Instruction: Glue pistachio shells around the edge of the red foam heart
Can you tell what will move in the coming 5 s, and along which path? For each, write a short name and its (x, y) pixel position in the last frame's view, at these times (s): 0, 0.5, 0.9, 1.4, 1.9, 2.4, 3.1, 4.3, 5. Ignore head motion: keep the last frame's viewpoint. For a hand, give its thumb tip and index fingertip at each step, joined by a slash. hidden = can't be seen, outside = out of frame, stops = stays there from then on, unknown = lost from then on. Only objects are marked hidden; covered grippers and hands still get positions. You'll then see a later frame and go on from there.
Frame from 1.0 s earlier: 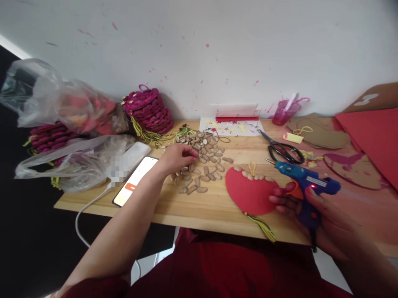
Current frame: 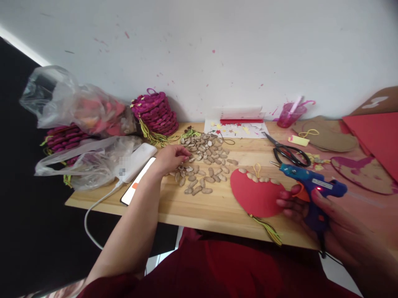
blue hot glue gun: (313, 183) (314, 183) (314, 184) (315, 183) (315, 184) (316, 185) (317, 185) (318, 192) (314, 197)
left hand: (188, 159)/(190, 157) (189, 159)/(192, 158) (192, 159)/(195, 159) (199, 158)/(202, 156) (195, 153)/(195, 154) (186, 169)/(193, 169) (189, 165)/(191, 164) (214, 153)/(213, 155) (300, 114)/(292, 119)
right hand: (304, 192)/(292, 188) (305, 194)/(293, 190) (306, 194)/(294, 191) (306, 192)/(294, 191) (309, 194)/(296, 192) (308, 193)/(293, 191) (306, 194)/(293, 191) (310, 200)/(294, 201) (310, 210)/(291, 210)

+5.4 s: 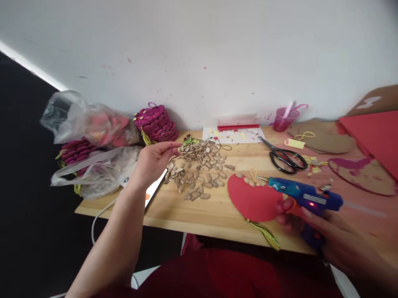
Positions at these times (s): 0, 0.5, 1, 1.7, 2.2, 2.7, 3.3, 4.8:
blue hot glue gun: (307, 197) (307, 195) (309, 195) (307, 194) (328, 190) (330, 198) (332, 197) (324, 189)
left hand: (180, 149)/(183, 148) (171, 172)/(176, 169) (182, 172)/(184, 172) (194, 172)/(197, 171) (216, 186)/(217, 175) (233, 200)/(237, 176) (236, 206)/(241, 182) (186, 175)/(187, 172)
right hand: (295, 210)/(288, 205) (294, 206)/(289, 203) (293, 205)/(288, 202) (299, 204)/(286, 206) (315, 195)/(306, 196) (313, 202)/(301, 200) (314, 202)/(305, 205) (310, 197)/(304, 196)

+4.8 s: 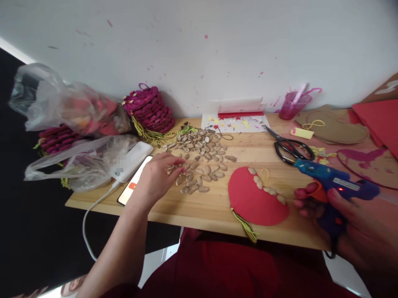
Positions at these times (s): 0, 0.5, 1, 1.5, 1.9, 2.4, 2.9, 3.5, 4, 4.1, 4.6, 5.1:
pistachio shell: hidden hidden hidden hidden hidden hidden (188, 156) (247, 167) (240, 162) (239, 162) (245, 167) (246, 168)
left hand: (183, 167)/(184, 164) (182, 156)/(183, 156) (184, 151)/(183, 154) (186, 155)/(188, 157) (185, 155)/(186, 155) (185, 153)/(187, 155) (187, 156)/(188, 158) (242, 167)/(242, 169) (238, 164)/(239, 163) (235, 162)/(236, 165) (238, 169)/(241, 169) (237, 154)/(237, 161)
right hand: (321, 193)/(310, 190) (319, 191)/(309, 189) (318, 194)/(313, 188) (319, 193)/(313, 189) (316, 192)/(312, 188) (320, 191)/(311, 188) (326, 187)/(312, 190) (331, 190)/(314, 192) (328, 189)/(313, 192) (326, 189)/(313, 192) stops

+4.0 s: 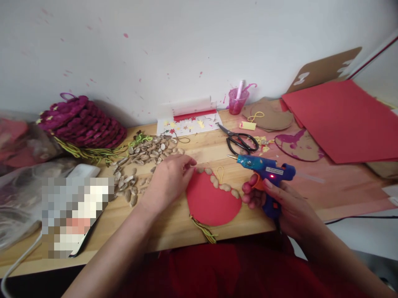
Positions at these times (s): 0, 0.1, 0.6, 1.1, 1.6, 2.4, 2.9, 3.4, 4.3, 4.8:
blue hot glue gun: (269, 171) (268, 170) (267, 170) (267, 169) (267, 169) (268, 171) (269, 186) (269, 203) (265, 200) (265, 198)
pistachio shell: (194, 166) (193, 166) (200, 170) (200, 171) (200, 170) (198, 167) (201, 166) (205, 172) stops
left hand: (193, 168)/(195, 166) (190, 166)/(192, 169) (195, 172)/(198, 172) (188, 159)/(192, 165) (196, 170)/(199, 171) (196, 168)/(199, 169) (201, 169)/(201, 166) (203, 175)/(204, 171) stops
right hand: (261, 179)/(253, 183) (260, 179)/(253, 183) (260, 178)/(253, 182) (259, 178)/(252, 181) (259, 177)/(253, 182) (260, 179)/(253, 182) (259, 196)/(243, 203) (255, 218)/(246, 222) (251, 215)/(247, 224) (252, 212)/(249, 222)

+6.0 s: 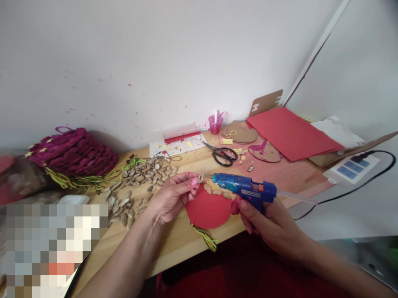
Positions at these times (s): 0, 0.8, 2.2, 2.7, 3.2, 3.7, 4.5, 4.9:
blue hot glue gun: (246, 189) (244, 197) (244, 197) (245, 175) (237, 172) stops
left hand: (199, 181)/(197, 178) (199, 180)/(196, 178) (198, 180)/(197, 179) (191, 183)/(192, 182) stops
right hand: (239, 199)/(249, 226) (236, 211)/(239, 225) (236, 208)/(242, 225) (238, 182)/(233, 189) (232, 178)/(227, 183) (232, 182)/(224, 184) stops

